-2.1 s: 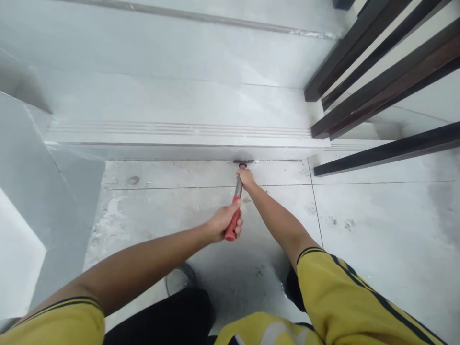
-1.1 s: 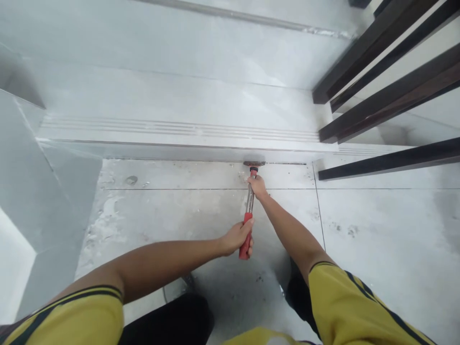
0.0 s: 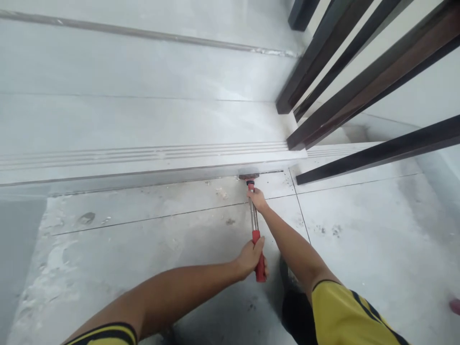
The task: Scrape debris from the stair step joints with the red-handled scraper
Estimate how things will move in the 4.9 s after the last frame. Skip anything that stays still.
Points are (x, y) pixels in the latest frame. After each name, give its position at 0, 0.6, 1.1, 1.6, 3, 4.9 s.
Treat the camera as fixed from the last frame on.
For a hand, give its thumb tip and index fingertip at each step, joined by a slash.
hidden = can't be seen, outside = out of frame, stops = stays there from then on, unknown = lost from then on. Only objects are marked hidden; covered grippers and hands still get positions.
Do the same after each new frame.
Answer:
red-handled scraper: (255, 221) (271, 212) (276, 212) (282, 212) (274, 210) (305, 203)
left hand: (265, 232)/(265, 249) (281, 222)/(284, 238) (288, 224)/(289, 241) (294, 218)/(295, 238) (295, 214)/(293, 234) (306, 237)/(299, 243)
right hand: (250, 191)/(251, 192) (261, 188)/(262, 188) (265, 187)/(266, 187) (269, 184)/(269, 185) (264, 182)/(263, 186) (293, 180)/(292, 183)

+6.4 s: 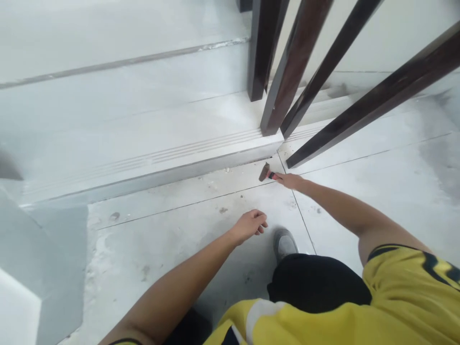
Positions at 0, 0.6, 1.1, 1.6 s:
red-handled scraper: (293, 184) (291, 180) (279, 176) (258, 178)
left hand: (265, 216)/(265, 220) (271, 225)/(270, 228) (262, 219)/(262, 222) (250, 216)/(250, 219)
right hand: (274, 179)/(275, 175) (260, 180)/(260, 176) (249, 180)/(249, 177) (229, 183)/(230, 181)

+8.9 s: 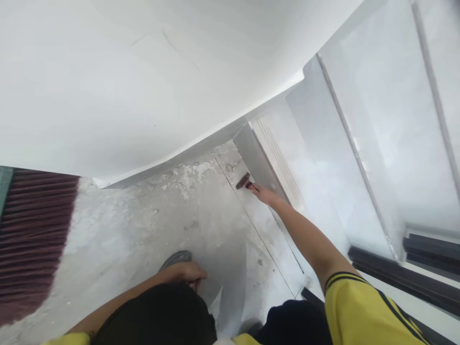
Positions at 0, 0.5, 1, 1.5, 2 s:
red-handled scraper: (270, 206) (265, 216) (257, 222) (255, 216) (253, 202)
right hand: (251, 188)/(251, 184) (244, 195)/(246, 194) (235, 191)/(238, 190) (236, 187)/(239, 187) (234, 179)/(238, 179)

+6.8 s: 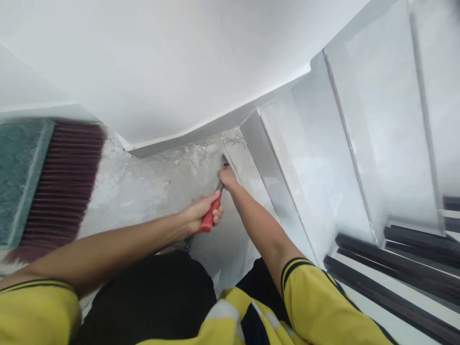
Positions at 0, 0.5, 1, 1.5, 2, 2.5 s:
red-handled scraper: (219, 192) (214, 188) (222, 202) (234, 213) (238, 249) (246, 240)
left hand: (221, 194)/(221, 204) (216, 185)/(213, 193) (223, 204)/(224, 218) (238, 223)/(234, 246) (242, 254)/(233, 265) (236, 238)/(228, 245)
right hand: (221, 175)/(223, 170) (216, 171)/(218, 169) (222, 187)/(228, 181) (232, 201)/(236, 194) (238, 221)/(241, 209) (240, 226)/(245, 213)

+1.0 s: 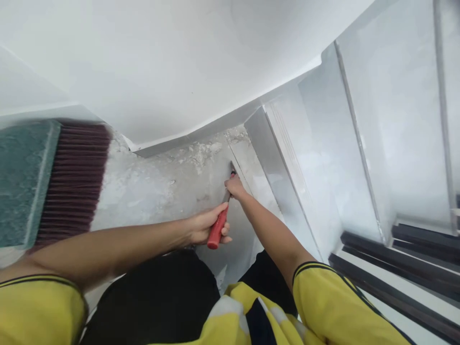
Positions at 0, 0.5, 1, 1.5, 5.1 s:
red-handled scraper: (226, 200) (237, 212) (241, 246) (249, 237) (210, 225)
left hand: (227, 203)/(228, 218) (242, 222)/(239, 245) (246, 253)/(237, 263) (239, 237)/(232, 244) (203, 204)/(202, 210)
right hand: (225, 185)/(230, 179) (234, 199)/(239, 192) (241, 218)/(244, 206) (243, 224)/(248, 210) unknown

